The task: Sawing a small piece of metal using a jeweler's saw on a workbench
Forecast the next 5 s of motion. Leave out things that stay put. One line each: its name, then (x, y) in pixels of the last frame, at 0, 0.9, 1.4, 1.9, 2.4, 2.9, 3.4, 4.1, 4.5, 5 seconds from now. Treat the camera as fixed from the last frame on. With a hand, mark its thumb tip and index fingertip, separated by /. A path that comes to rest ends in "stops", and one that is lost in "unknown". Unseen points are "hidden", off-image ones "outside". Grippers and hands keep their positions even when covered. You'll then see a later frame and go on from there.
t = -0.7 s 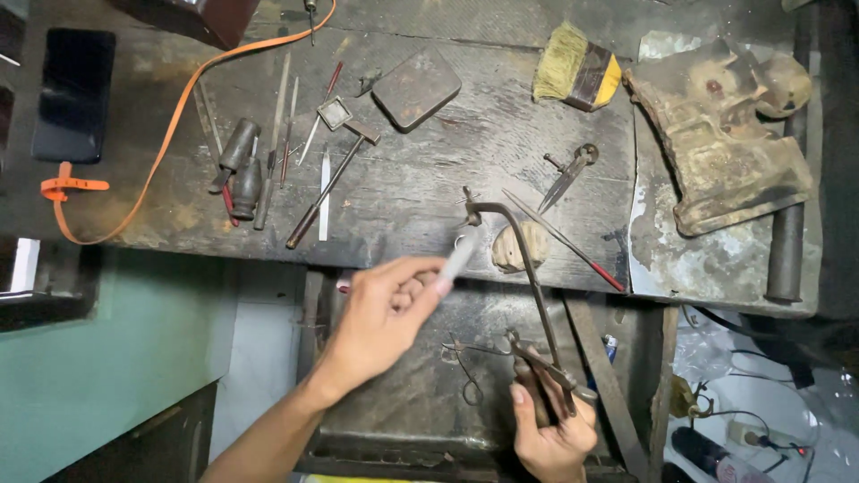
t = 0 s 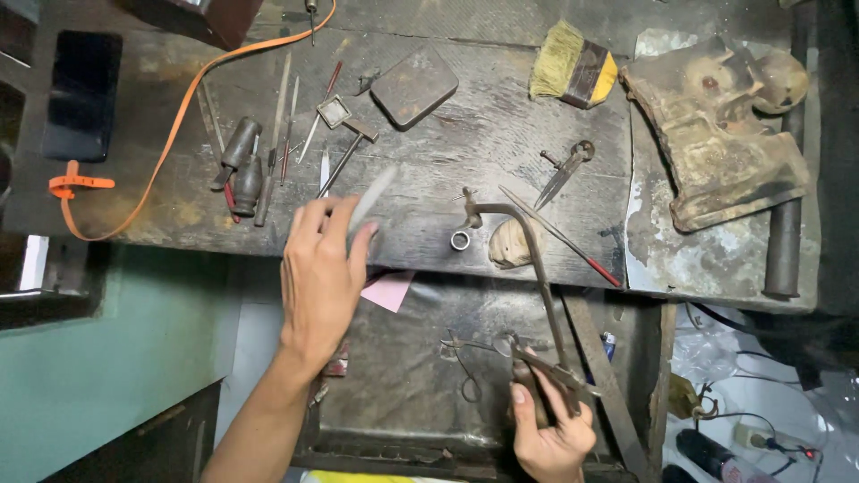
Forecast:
jeweler's saw: (548, 303) (558, 278) (515, 277) (515, 271) (519, 288) (512, 253) (515, 285) (517, 266) (517, 264) (509, 262)
thick white candle: (365, 205) (393, 216) stops
small silver ring: (460, 240) (490, 240) stops
left hand: (372, 225)/(359, 201) (488, 251)/(485, 240) (482, 248)/(480, 243) (472, 242)/(478, 246) (478, 240)/(477, 246) (475, 238)/(475, 248) (474, 241)/(477, 248) (472, 244)/(480, 238) (477, 246)/(479, 243) (473, 242)/(474, 247)
right hand: (519, 384)/(535, 363) (530, 361)/(540, 335) (509, 347)/(513, 330) (509, 344)/(514, 322) (515, 360)/(522, 338) (506, 327)/(512, 300) (513, 362)/(519, 336) (514, 346)/(521, 320) (513, 341)/(518, 316) (508, 337)/(514, 312)

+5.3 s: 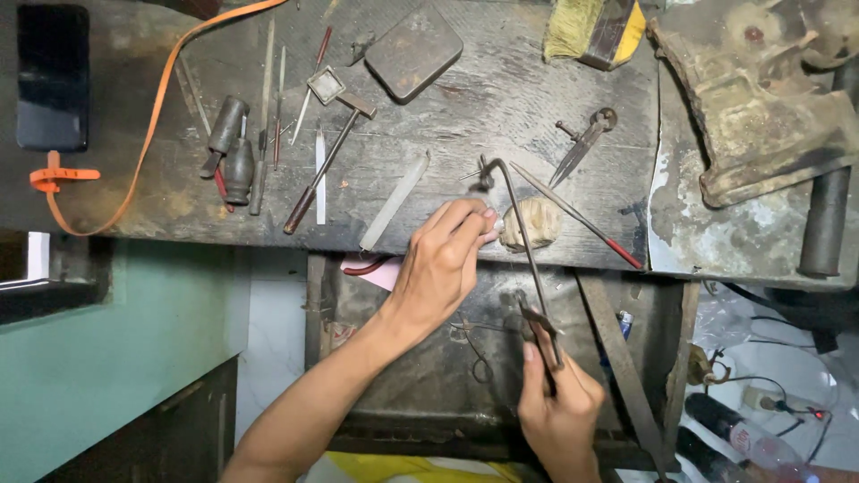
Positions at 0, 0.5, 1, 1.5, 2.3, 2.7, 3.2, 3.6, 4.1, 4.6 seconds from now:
jeweler's saw: (536, 274) (523, 236) (534, 276) (543, 266) (527, 248) (537, 272) (525, 238) (525, 235) (535, 258) (532, 252)
right hand: (529, 351)/(537, 323) (517, 316)/(523, 287) (530, 362)/(536, 331) (533, 353)/(541, 327) (522, 330)/(529, 305) (534, 350)/(538, 321) (520, 314)/(524, 289) (517, 314)/(521, 286) (530, 342)/(536, 316) (527, 332)/(532, 309)

